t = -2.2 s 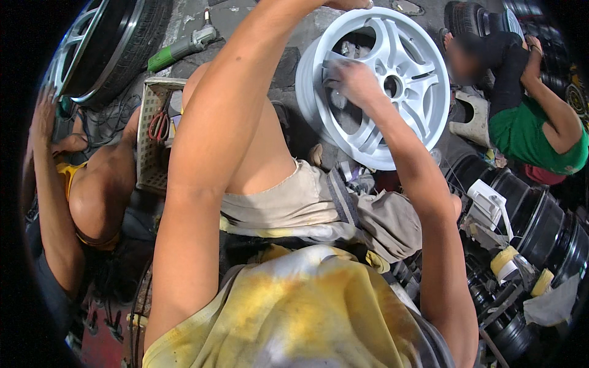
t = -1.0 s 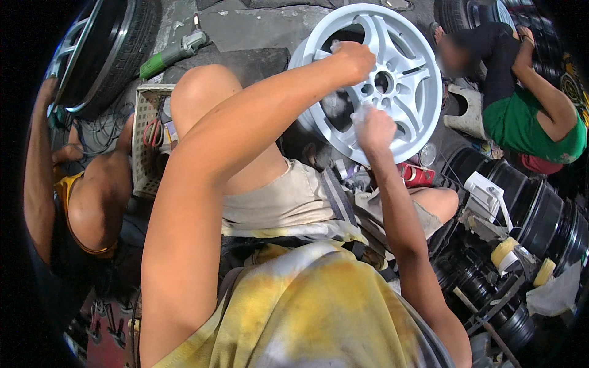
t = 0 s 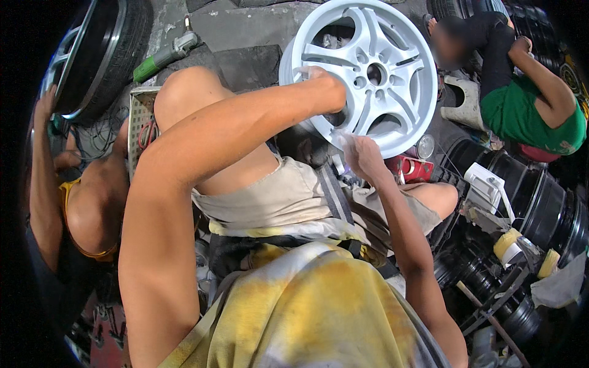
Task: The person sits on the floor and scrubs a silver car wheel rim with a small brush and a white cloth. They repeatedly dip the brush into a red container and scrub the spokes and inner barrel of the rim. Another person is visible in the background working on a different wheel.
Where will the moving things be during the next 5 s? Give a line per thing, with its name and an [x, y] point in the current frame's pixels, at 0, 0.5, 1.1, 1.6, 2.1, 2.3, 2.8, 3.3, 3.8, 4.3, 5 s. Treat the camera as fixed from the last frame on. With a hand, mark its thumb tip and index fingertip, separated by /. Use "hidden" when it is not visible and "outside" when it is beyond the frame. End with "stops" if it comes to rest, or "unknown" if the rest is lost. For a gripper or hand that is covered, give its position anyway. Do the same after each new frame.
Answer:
small grey-white sanding cloth: [341, 140] [333, 129] [336, 130] [336, 133] [329, 121] [323, 113] [311, 87] [308, 95] [322, 116] [346, 133] [366, 152]
left hand: [306, 118]/[317, 103] [325, 64]/[327, 50] [323, 49]/[324, 38] [326, 43]/[323, 34] [331, 43]/[320, 29] [331, 25]/[317, 9] [331, 15]/outside [330, 21]/[315, 8] [335, 20]/[323, 7] [335, 23]/[324, 9] [338, 23]/[327, 10]
right hand: [343, 140]/[343, 139] [338, 132]/[340, 135] [338, 134]/[341, 136] [339, 137]/[334, 133] [332, 125]/[325, 118] [319, 117]/[311, 108] [316, 101]/[306, 89] [311, 97]/[306, 90] [322, 118]/[319, 116] [363, 139]/[346, 123] [372, 156]/[367, 150]

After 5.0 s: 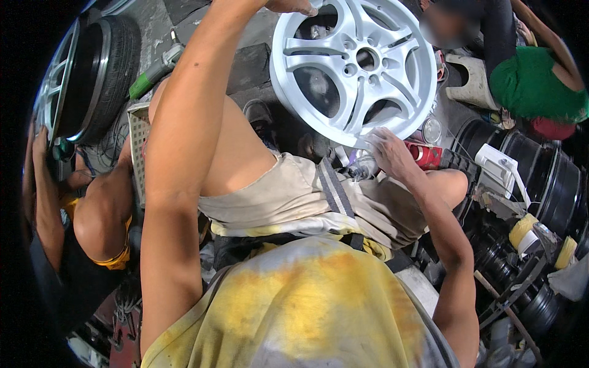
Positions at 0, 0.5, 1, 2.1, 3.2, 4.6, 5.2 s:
small grey-white sanding cloth: [367, 142] [345, 126] [345, 126] [333, 119] [377, 126] [398, 128] [340, 127]
small grey-white sanding cloth: hidden hidden hidden hidden hidden [289, 89] [319, 16]
left hand: [312, 13]/[301, 1] [311, 14]/[301, 0] [314, 18]/[304, 4] [327, 41]/[320, 20] [323, 41]/[315, 22] [296, 122]/[295, 114] [321, 33]/[310, 20]
right hand: [373, 146]/[368, 140] [352, 137]/[346, 131] [351, 138]/[346, 133] [339, 135]/[332, 125] [381, 134]/[376, 128] [398, 133]/[392, 126] [339, 129]/[332, 124]

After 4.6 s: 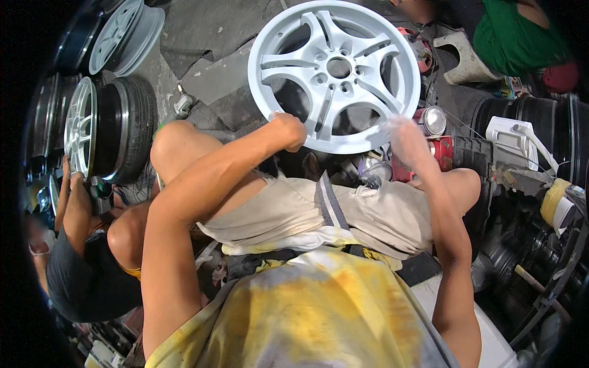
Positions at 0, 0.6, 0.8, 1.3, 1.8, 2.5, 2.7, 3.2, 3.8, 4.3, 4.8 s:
small grey-white sanding cloth: [390, 126] [333, 140] [318, 135] [355, 142] [322, 144] [347, 100] [350, 132] [342, 157] [320, 142] [334, 126] [329, 134]
small grey-white sanding cloth: [275, 117] [270, 47] [260, 45] [249, 44] [257, 42] [249, 63] [255, 56] [273, 39] [297, 18] [294, 24] [288, 23]
left hand: [288, 145]/[288, 138] [274, 61]/[267, 53] [261, 57]/[258, 46] [254, 55]/[248, 52] [259, 54]/[255, 47] [253, 65]/[249, 56] [280, 101]/[274, 94] [340, 130]/[318, 129] [297, 22]/[303, 24] [298, 27]/[299, 28] [291, 25]/[288, 30]
right hand: [391, 131]/[384, 127] [332, 142]/[325, 139] [319, 139]/[313, 139] [353, 152]/[343, 147] [327, 149]/[318, 142] [346, 103]/[344, 96] [353, 129]/[354, 119] [342, 161]/[342, 145] [321, 139]/[324, 138] [329, 134]/[335, 136] [327, 136]/[333, 136]

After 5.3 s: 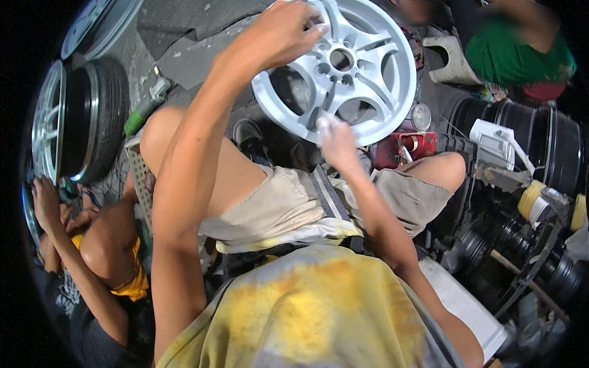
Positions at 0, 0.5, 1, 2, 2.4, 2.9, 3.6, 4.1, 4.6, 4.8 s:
small grey-white sanding cloth: [326, 123] [317, 110] [323, 81] [342, 81] [334, 113] [342, 106] [336, 112] [345, 87] stops
small grey-white sanding cloth: [316, 23] [293, 32] [310, 36] [295, 16] hidden hidden hidden hidden hidden hidden
left hand: [322, 29]/[312, 20] [310, 38]/[305, 32] [319, 39]/[314, 34] [295, 16]/[281, 17] [284, 16]/[273, 16] [283, 14]/[269, 15] [281, 14]/[271, 14] [282, 19]/[279, 18] [280, 20]/[282, 19] [280, 24]/[283, 23]
right hand: [321, 121]/[320, 115] [316, 104]/[316, 103] [319, 82]/[320, 86] [338, 89]/[341, 89] [338, 107]/[343, 119] [342, 113]/[336, 101] [346, 110]/[334, 106] [351, 98]/[339, 92] [354, 95]/[338, 88] [357, 94]/[338, 86]

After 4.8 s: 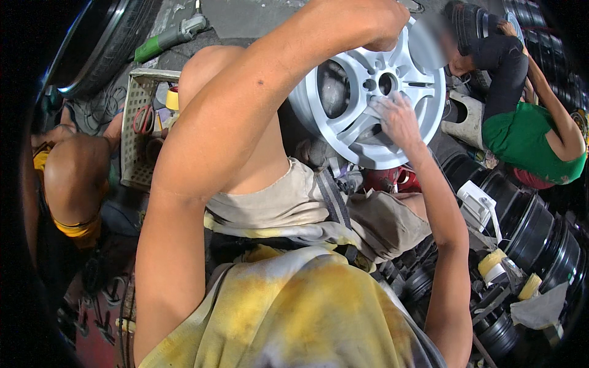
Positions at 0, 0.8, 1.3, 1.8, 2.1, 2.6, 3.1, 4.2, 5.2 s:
small grey-white sanding cloth: [378, 105] [355, 145] [379, 107] [382, 103] [371, 122] [364, 131] [362, 121] [350, 137] [362, 124]
right hand: [384, 119]/[372, 104] [368, 149]/[361, 147] [383, 124]/[383, 123] [387, 114]/[376, 105] [373, 130]/[360, 122] [365, 143]/[350, 133] [363, 139]/[352, 127] [350, 153]/[350, 147] [361, 135]/[362, 125]

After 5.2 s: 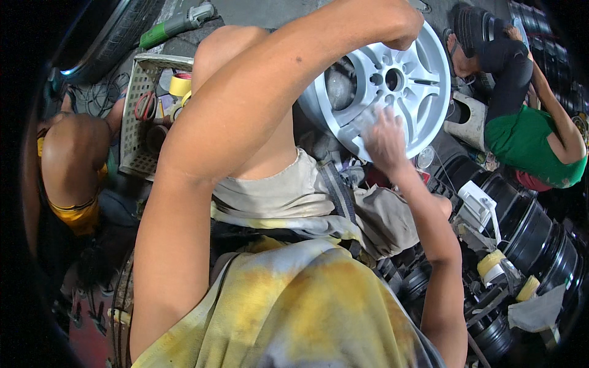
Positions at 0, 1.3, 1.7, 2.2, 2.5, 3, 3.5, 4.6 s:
small grey-white sanding cloth: [368, 119] [393, 107] [383, 109] [373, 121] [370, 123] [373, 93] stops
left hand: [389, 35]/[386, 33] [389, 39]/[389, 35] [393, 43]/[383, 30] stops
right hand: [367, 130]/[368, 120] [393, 117]/[385, 106] [374, 117]/[380, 103] [366, 128]/[374, 116] [362, 132]/[369, 117] [366, 101]/[367, 102] stops

